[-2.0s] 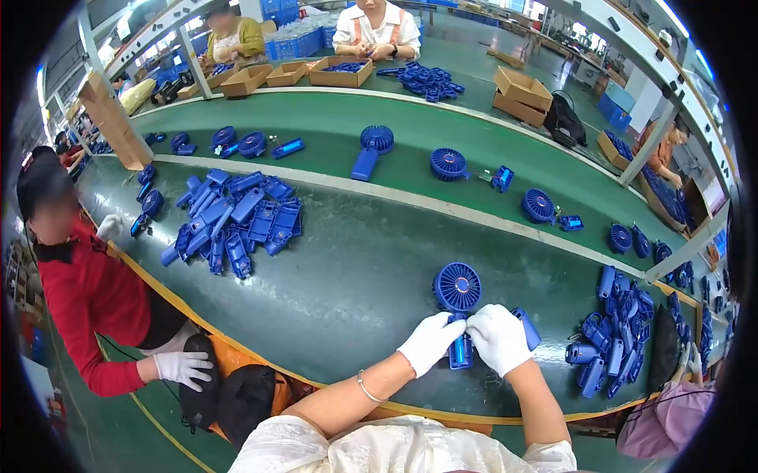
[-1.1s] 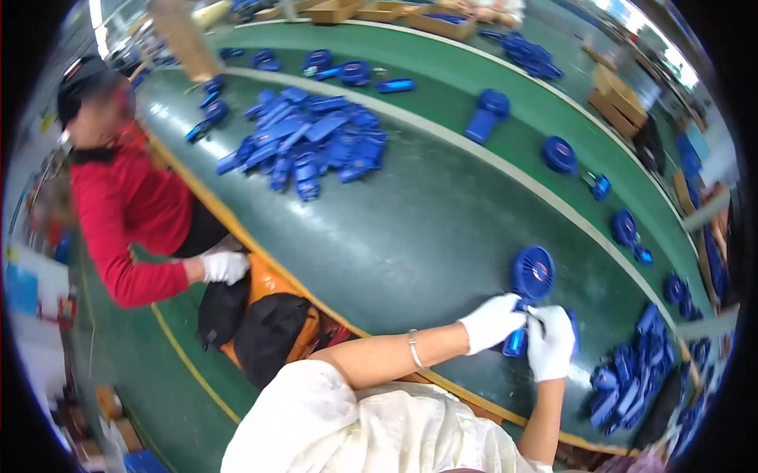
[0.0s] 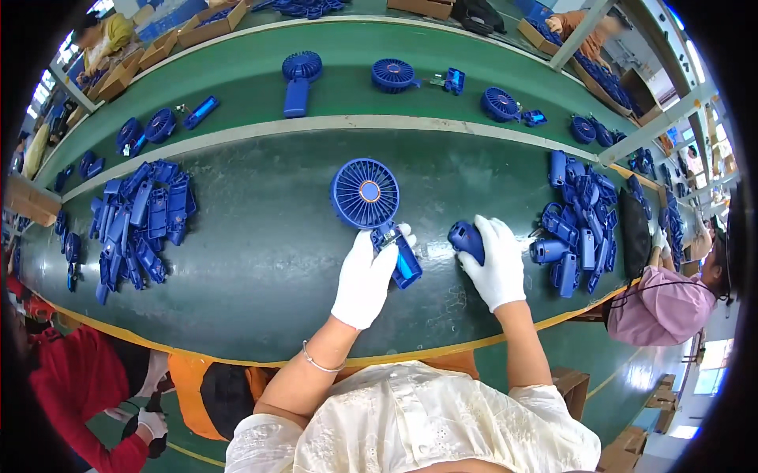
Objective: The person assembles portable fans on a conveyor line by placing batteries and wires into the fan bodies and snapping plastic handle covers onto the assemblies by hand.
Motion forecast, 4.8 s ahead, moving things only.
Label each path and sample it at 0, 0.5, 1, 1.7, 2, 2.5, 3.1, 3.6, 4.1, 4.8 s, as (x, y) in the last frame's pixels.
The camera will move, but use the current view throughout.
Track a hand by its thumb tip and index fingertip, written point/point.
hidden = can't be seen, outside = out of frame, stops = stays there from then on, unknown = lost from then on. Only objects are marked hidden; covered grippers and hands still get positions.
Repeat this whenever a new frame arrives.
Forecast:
blue portable fan: (375, 216) (386, 217) (376, 233) (414, 247) (437, 236) (497, 231) (496, 228) (484, 216) (455, 207) (430, 98)
blue plastic handle cover: (469, 242) (412, 257) (398, 277) (432, 281) (449, 268) (483, 262) (490, 266) (480, 255) (462, 249) (437, 115)
left hand: (392, 247)/(391, 222) (394, 255)/(392, 224) (413, 244)/(416, 224) (439, 264)/(439, 257) (434, 258)/(439, 249) (447, 276)/(441, 245) (423, 234)/(439, 246) (415, 243)/(432, 223) (423, 240)/(422, 221) (412, 233)/(407, 217)
right hand: (468, 253)/(480, 219) (413, 274)/(417, 236) (413, 279)/(415, 248) (433, 286)/(428, 282) (427, 283)/(421, 288) (432, 288)/(427, 279) (440, 276)/(430, 289) (427, 275)/(424, 264) (421, 263)/(420, 262) (418, 128)/(405, 136)

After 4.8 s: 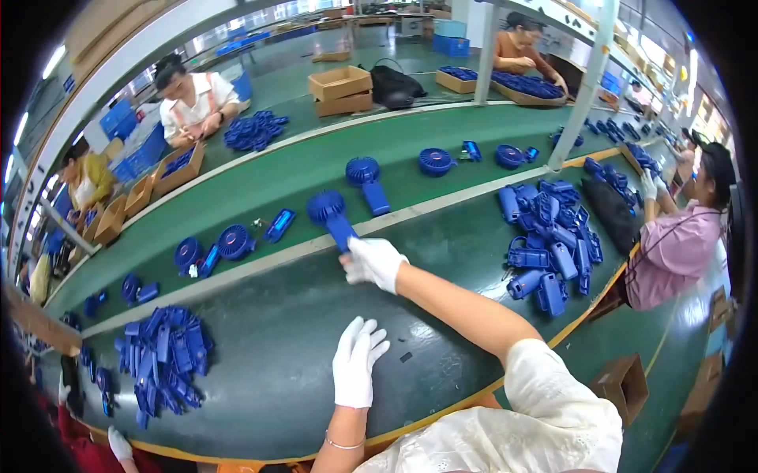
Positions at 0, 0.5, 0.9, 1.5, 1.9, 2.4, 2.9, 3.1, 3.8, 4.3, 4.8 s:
blue portable fan: (333, 219) (328, 190) stops
blue portable fan: (444, 160) (449, 160) (457, 164) (435, 301) (430, 283) (406, 304) (351, 367) (358, 340) (346, 342) (304, 342) (314, 346)
blue plastic handle cover: (341, 233) (334, 206) stops
left hand: (366, 334)/(364, 320) (369, 340)/(372, 326) (380, 341)/(384, 327) (428, 343)/(400, 307) (418, 354)/(429, 324) (401, 359)/(387, 321) (349, 339)/(349, 322) (366, 351)/(369, 338) (363, 359)/(368, 359) (330, 349)/(337, 347) (340, 355)/(346, 360)
right hand: (350, 239)/(345, 248) (447, 155)/(455, 137) (456, 173)/(470, 143) (464, 279)/(442, 266) (466, 256)/(433, 252) (442, 278)/(420, 271) (382, 359)/(367, 336) (388, 328)/(384, 307) (378, 312)/(370, 313) (352, 362)/(338, 340) (357, 361)/(340, 354)

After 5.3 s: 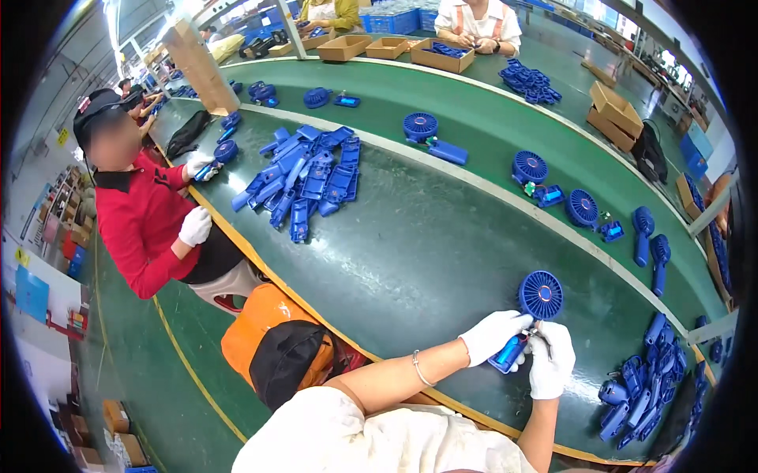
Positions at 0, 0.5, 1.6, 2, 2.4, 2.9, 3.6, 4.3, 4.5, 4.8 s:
blue portable fan: (532, 313) (533, 309) (533, 312) (536, 315) (533, 301) (529, 299) (551, 318) (550, 312) (547, 313) (546, 306)
blue plastic handle cover: hidden hidden (655, 328) (655, 328) (655, 328) (655, 328) (655, 328) (657, 329) (653, 315) (639, 322)
left hand: (529, 318)/(529, 332) (528, 314)/(531, 327) (519, 314)/(525, 324) (521, 309)/(526, 321) (520, 313)/(528, 313) (523, 315)/(529, 312) (538, 348)/(536, 338) (537, 340)/(541, 318) (534, 337)/(538, 317) (535, 333)/(540, 313)
right hand: (535, 340)/(537, 326) (538, 335)/(543, 322) (519, 336)/(520, 329) (523, 344)/(520, 330) (509, 341)/(525, 330) (523, 337)/(527, 335) (539, 346)/(550, 331) (648, 331)/(657, 331) (651, 326)/(660, 317) (631, 321)/(657, 301)

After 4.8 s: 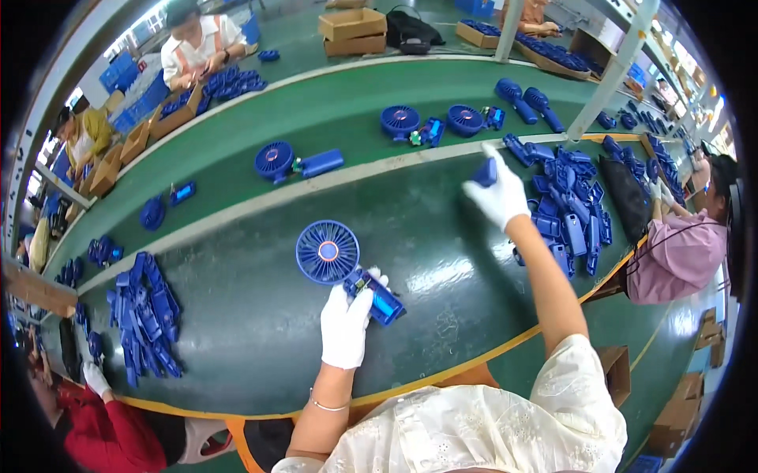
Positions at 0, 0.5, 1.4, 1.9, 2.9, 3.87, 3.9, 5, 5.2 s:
blue portable fan: (343, 268) (320, 276) (298, 280) (304, 301) (235, 191) (246, 162) stops
blue portable fan: (291, 162) (291, 162) (291, 162) (291, 162) (291, 162) (377, 205) (379, 221) (430, 262) (436, 257)
blue plastic handle cover: (484, 176) (404, 270) (349, 301) (356, 314) (272, 195) (260, 175) stops
left hand: (368, 292)/(361, 268) (360, 294)/(354, 271) (357, 295)/(353, 264) (359, 301)/(356, 274) (350, 292)/(351, 269) (367, 295)/(332, 264) (369, 295)/(325, 263) (372, 305)/(362, 264) (349, 291)/(359, 265)
right hand: (476, 183)/(487, 143) (434, 274)/(425, 242) (370, 314)/(361, 284) (375, 317)/(374, 308) (321, 203)/(306, 182) (396, 180)/(380, 179) (402, 196)/(384, 193) (475, 234)/(442, 227) (484, 232)/(447, 223)

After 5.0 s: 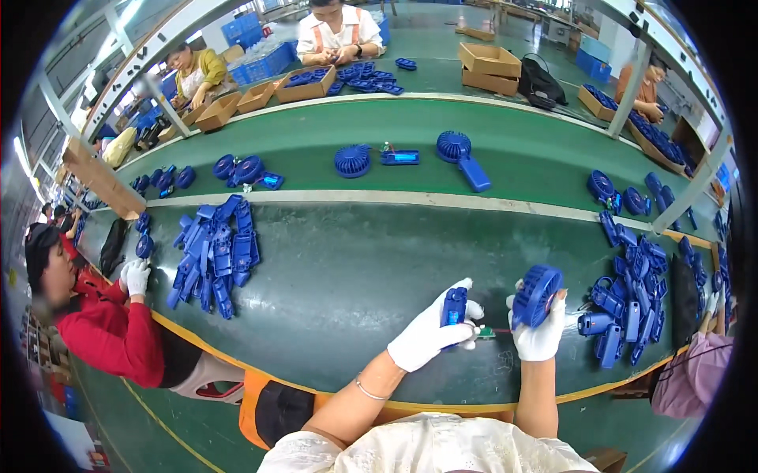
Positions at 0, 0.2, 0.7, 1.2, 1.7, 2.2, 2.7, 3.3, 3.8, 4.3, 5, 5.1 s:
blue portable fan: (526, 300) (527, 294) (491, 289) (452, 273) (461, 301) (447, 296) (449, 286) (444, 287) (438, 294) (410, 272) (458, 282) (468, 284)
left hand: (467, 321)/(465, 284) (453, 301)/(462, 284) (473, 330)/(474, 319) (439, 292)/(452, 300) (455, 322)/(465, 322) (456, 309)/(465, 315) (444, 297)/(461, 308) (441, 299)/(456, 308) (452, 298)/(466, 316) (425, 285)/(437, 280) (444, 307)/(452, 301) (452, 311)/(458, 302)
right hand: (568, 288)/(541, 274) (575, 288)/(546, 272) (502, 282)/(508, 255) (484, 308)/(481, 280) (468, 330)/(457, 317) (468, 316)/(461, 303) (462, 314)/(458, 305) (462, 321)/(450, 309) (464, 323)/(461, 313) (447, 343)/(441, 301) (455, 309)/(465, 296) (461, 307)/(468, 293)

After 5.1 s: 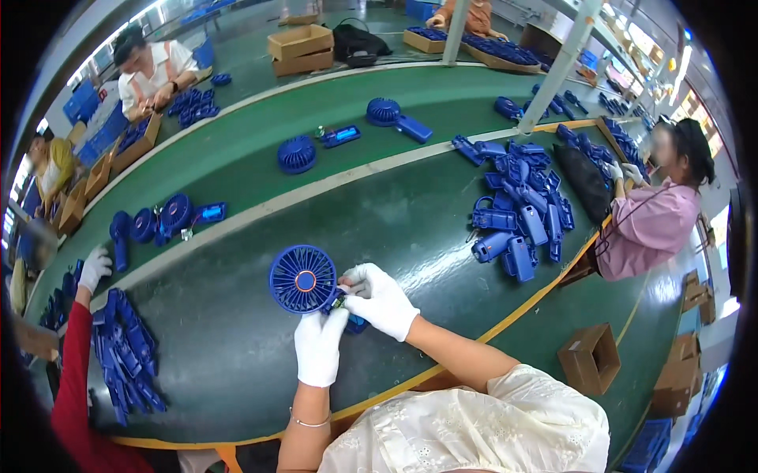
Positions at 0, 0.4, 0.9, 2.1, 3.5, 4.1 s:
blue portable fan: (314, 287) (315, 285) (307, 288) (315, 287) (333, 275) (341, 287)
blue plastic handle cover: hidden hidden hidden (403, 275) (357, 311) (363, 313)
left hand: (336, 308)/(338, 294) (341, 312)/(334, 292) (329, 307)/(326, 289) (340, 306)/(340, 292) (344, 303)/(353, 285) (374, 323)/(364, 295)
right hand: (344, 297)/(346, 280) (347, 301)/(345, 287) (372, 294)/(368, 281) (417, 291)/(403, 260) (365, 324)/(364, 327) (361, 338)/(352, 311)

